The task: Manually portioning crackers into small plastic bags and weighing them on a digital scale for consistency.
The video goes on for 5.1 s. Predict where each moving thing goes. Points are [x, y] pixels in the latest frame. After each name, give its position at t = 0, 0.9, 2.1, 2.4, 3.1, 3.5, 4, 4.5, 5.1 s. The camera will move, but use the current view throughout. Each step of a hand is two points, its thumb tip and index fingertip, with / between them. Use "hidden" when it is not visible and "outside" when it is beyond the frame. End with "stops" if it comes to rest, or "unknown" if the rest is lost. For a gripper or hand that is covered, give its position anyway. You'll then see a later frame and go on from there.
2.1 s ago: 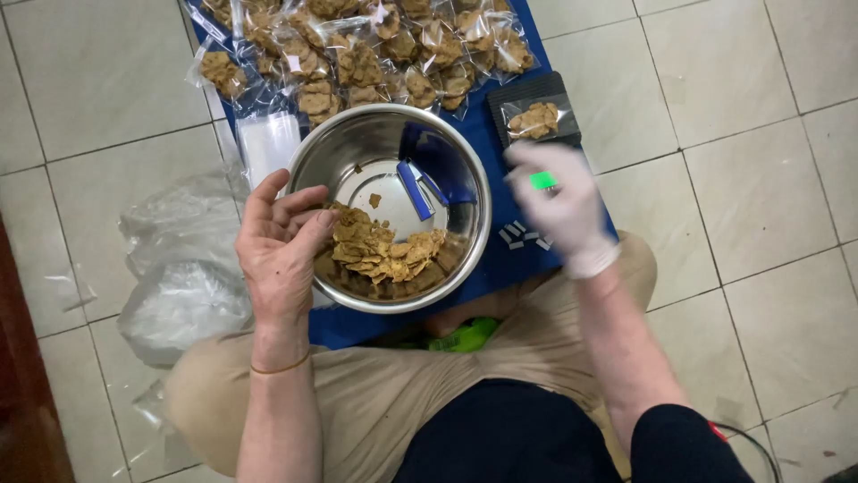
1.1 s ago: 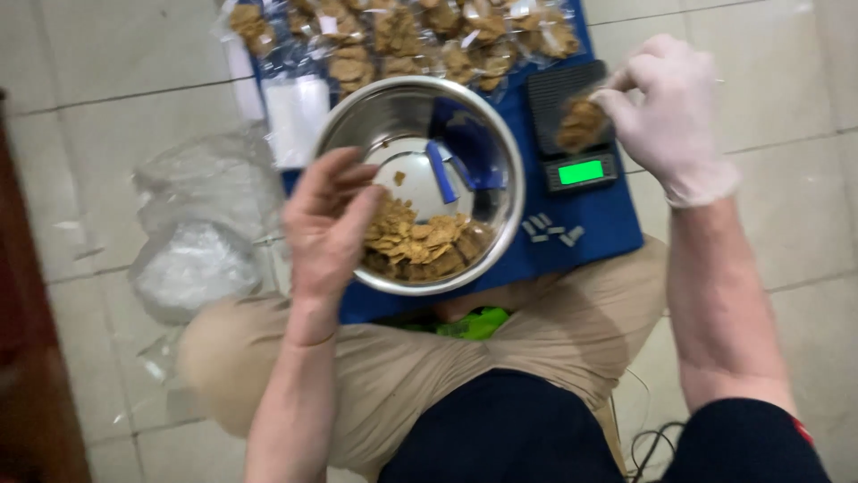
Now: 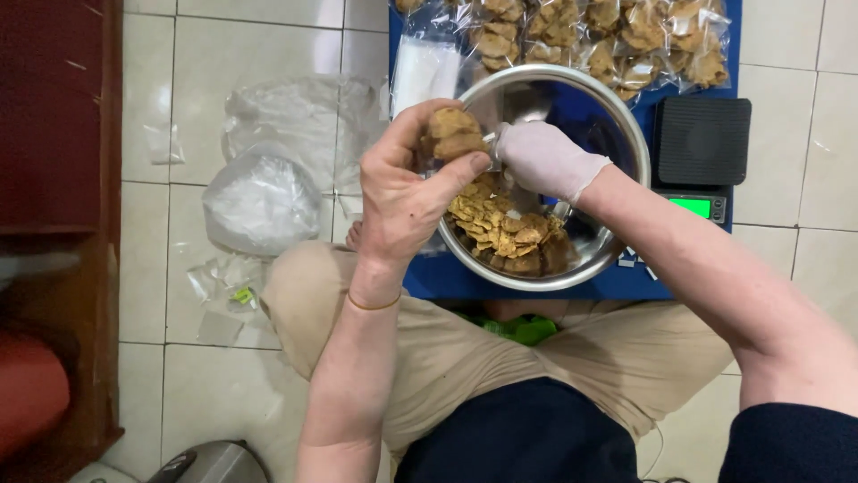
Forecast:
small clear bag of crackers: [453, 134] [511, 174] [494, 161] [511, 176] [523, 190] [516, 188] [516, 200] [519, 198] [544, 206]
left hand: [485, 166]/[459, 108] [513, 199]/[515, 150] [505, 187]/[496, 144] [514, 205]/[517, 160] [529, 187]/[520, 135] [490, 145]/[501, 146] [516, 165]/[508, 156] [506, 158]/[516, 153] [508, 179]/[519, 169]
right hand: [513, 165]/[514, 168] [559, 173]/[551, 151] [573, 122]/[568, 112] [570, 149]/[557, 141] [539, 175]/[538, 152] [540, 158]/[538, 140] [548, 167]/[537, 140] [563, 173]/[551, 138] [586, 173]/[582, 165]

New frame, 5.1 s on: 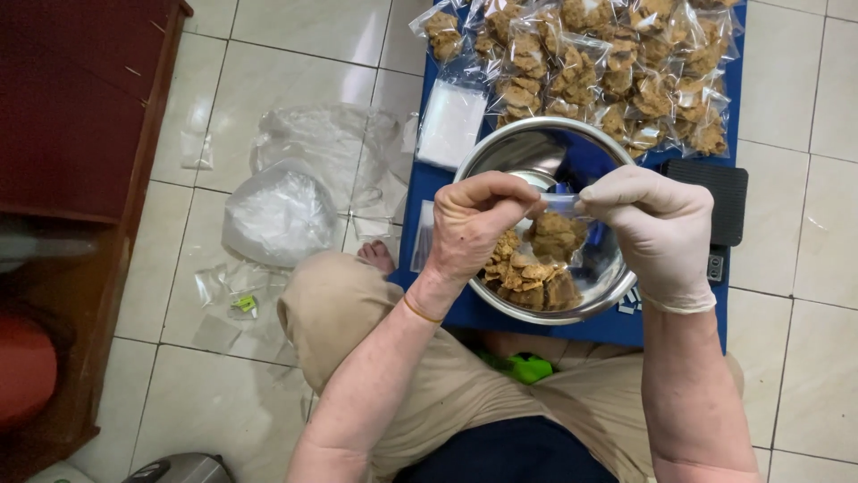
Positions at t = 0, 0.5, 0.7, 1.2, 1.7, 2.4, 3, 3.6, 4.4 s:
small clear bag of crackers: [556, 231] [553, 227] [551, 225] [552, 223] [559, 222] [569, 225] [573, 225] [544, 216] [511, 223]
blue stapler: [571, 226] [571, 226] [571, 226] hidden hidden hidden hidden hidden [545, 214]
left hand: [524, 206]/[535, 197] [536, 207]/[536, 195] [535, 203]/[533, 185] [527, 188]/[540, 185] [529, 196]/[547, 196] [530, 214]/[546, 206] [546, 212]/[550, 209] [528, 199]/[534, 191] [498, 197]/[507, 193]
right hand: [595, 207]/[592, 199] [587, 210]/[586, 187] [584, 208]/[579, 168] [571, 188]/[561, 180] [577, 192]/[578, 193] [591, 199]/[596, 183] [591, 194]/[599, 184] [547, 190]/[553, 182] [549, 231]/[564, 184]

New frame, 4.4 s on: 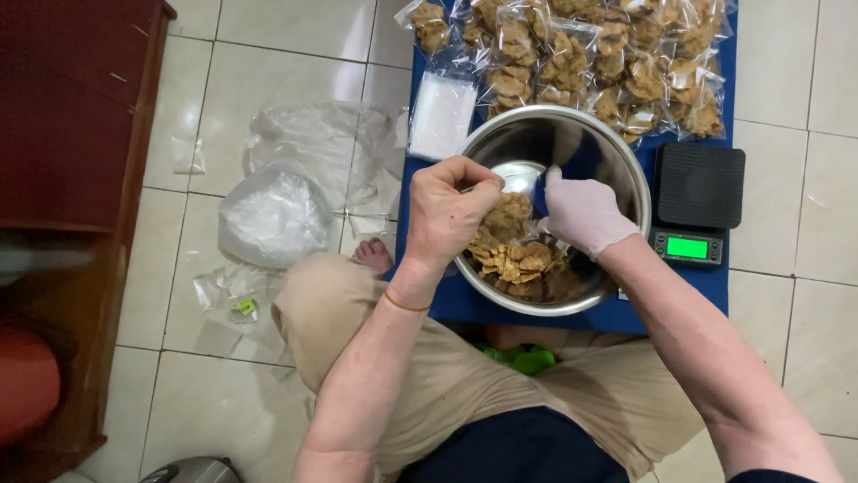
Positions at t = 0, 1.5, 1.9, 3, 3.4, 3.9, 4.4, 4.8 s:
small clear bag of crackers: [507, 212] [514, 231] [513, 231] [526, 217] stops
blue stapler: [542, 201] [552, 160] [559, 157] [585, 152] [559, 150] stops
left hand: [492, 187]/[501, 182] [507, 206]/[517, 205] [516, 200]/[516, 198] [507, 191]/[510, 187] [512, 196]/[515, 192] stops
right hand: [547, 218]/[561, 170] [544, 195]/[538, 154] [544, 194]/[543, 149] [563, 186]/[571, 137] [540, 183]/[543, 134] [551, 183]/[546, 133] [544, 189]/[541, 138] [540, 187]/[541, 141]

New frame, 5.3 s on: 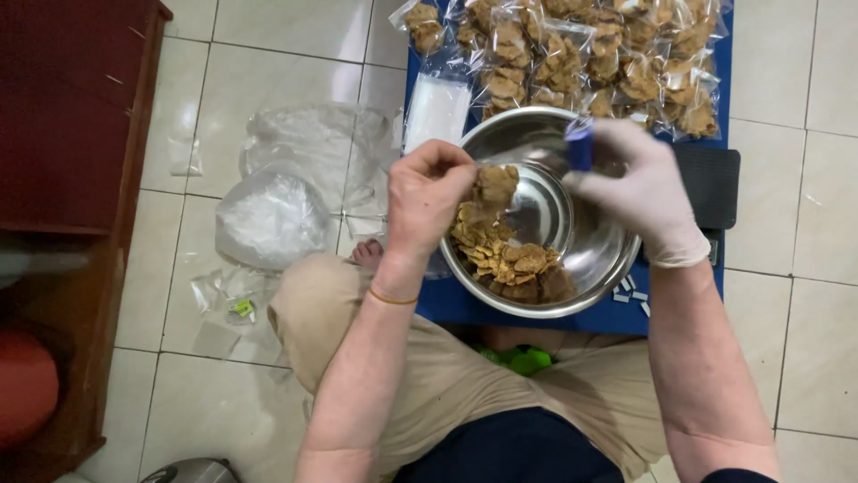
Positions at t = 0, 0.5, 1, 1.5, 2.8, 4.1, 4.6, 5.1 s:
small clear bag of crackers: [495, 186] [500, 182] [501, 179] [594, 81] outside hidden hidden hidden
blue stapler: [579, 148] [532, 199] [537, 205] [544, 214] stops
small clear plastic bag: hidden hidden hidden hidden hidden [427, 218] [405, 213] [475, 219]
left hand: [471, 169]/[477, 163] [467, 164]/[465, 158] [504, 172]/[484, 147] [480, 162]/[463, 137] [444, 172]/[431, 136] [420, 220]/[404, 219] [381, 199]/[384, 208] [456, 222]/[449, 201]
right hand: [556, 188]/[575, 132] [536, 224]/[553, 203] [514, 201]/[523, 151] [602, 99]/[616, 49] [565, 19]/outside [508, 292]/[503, 272] [513, 297]/[510, 264] [516, 239]/[499, 214]

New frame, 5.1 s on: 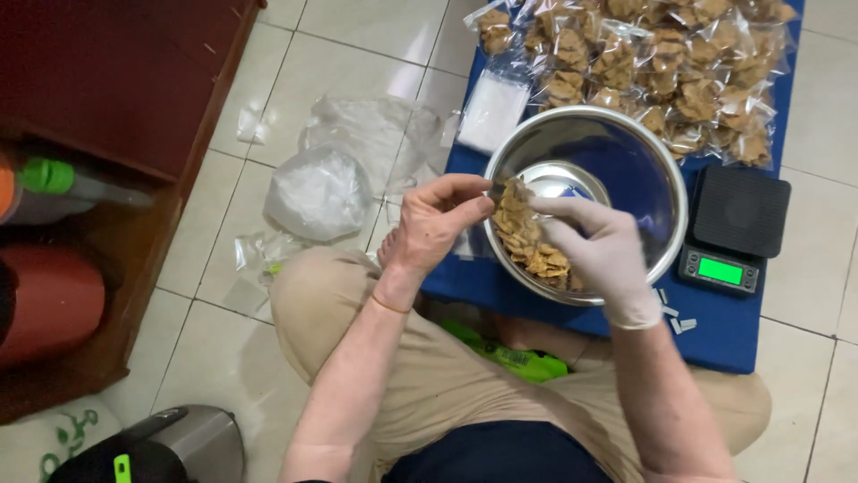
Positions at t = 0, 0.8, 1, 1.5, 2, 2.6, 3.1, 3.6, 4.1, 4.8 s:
small clear plastic bag: [509, 204] [526, 208] [541, 195] [539, 219] [519, 203] [508, 199] [531, 204] [531, 197] [532, 198] [540, 220]
small bunch of crackers: hidden hidden hidden hidden hidden [527, 234] [584, 168] [543, 185] [541, 181] [568, 215]
left hand: [491, 203]/[487, 184] [511, 215]/[505, 222] [525, 210]/[522, 226] [539, 212]/[525, 237] [508, 189]/[502, 216] [499, 180]/[496, 200] [518, 194]/[514, 208] [522, 193]/[519, 217] [531, 211]/[521, 171] [541, 227]/[542, 193]
right hand: [546, 229]/[532, 202] [546, 231]/[550, 220] [526, 233]/[536, 220] [563, 220]/[559, 224] [573, 262]/[563, 257] [534, 260]/[529, 249] [582, 184]/[595, 176] [556, 187]/[552, 180] [546, 193]/[555, 183] [589, 225]/[584, 217]

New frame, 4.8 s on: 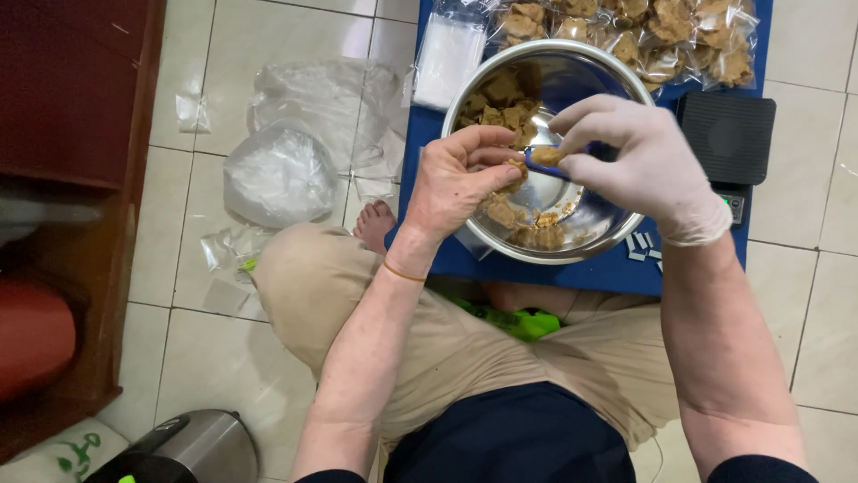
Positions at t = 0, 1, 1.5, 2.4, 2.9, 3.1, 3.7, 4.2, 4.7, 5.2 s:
small clear plastic bag: [515, 166] [509, 169] [495, 162] [465, 137] [465, 140] [468, 141] [499, 160] [511, 157] [515, 159] [523, 161]
small bunch of crackers: [544, 157] [510, 160] [491, 162] [461, 135] [461, 138] [466, 139] [492, 167] [501, 170] [504, 170] [512, 172]
small stack of crackers: hidden hidden hidden [481, 195] [484, 202] [490, 202] [598, 74] [574, 93] [600, 83] [585, 102]
left hand: [517, 175]/[515, 136] [519, 159]/[511, 133] [509, 179]/[502, 152] [486, 143]/[470, 126] [482, 147]/[469, 130] [485, 151]/[472, 129] [510, 185]/[499, 173] [521, 187]/[514, 168] [522, 190]/[514, 174] [528, 191]/[526, 173]
right hand: [568, 165]/[562, 157] [526, 204]/[519, 195] [587, 139]/[560, 109] [478, 213]/[487, 204] [492, 227]/[487, 213] [495, 223]/[491, 210] [582, 105]/[584, 51] [549, 116]/[564, 72] [573, 99]/[595, 58] [573, 125]/[560, 87]

